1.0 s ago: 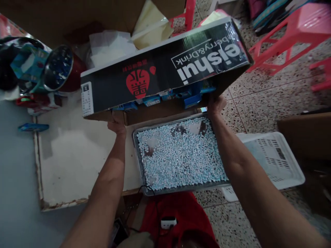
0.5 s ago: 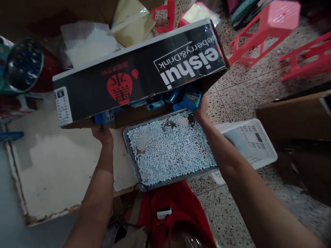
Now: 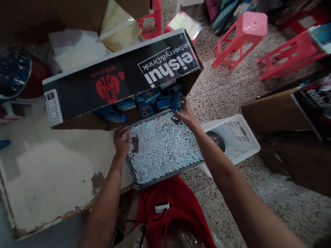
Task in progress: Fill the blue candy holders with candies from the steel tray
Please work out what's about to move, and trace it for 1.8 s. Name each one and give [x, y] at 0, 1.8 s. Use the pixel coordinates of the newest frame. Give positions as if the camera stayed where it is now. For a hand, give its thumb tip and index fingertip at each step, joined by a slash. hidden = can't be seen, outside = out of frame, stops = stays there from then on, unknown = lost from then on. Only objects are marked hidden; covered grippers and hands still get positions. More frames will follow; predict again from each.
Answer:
left hand: [129, 132]/[130, 131] [127, 145]/[126, 143]
right hand: [174, 109]/[181, 97] [179, 153]/[180, 146]

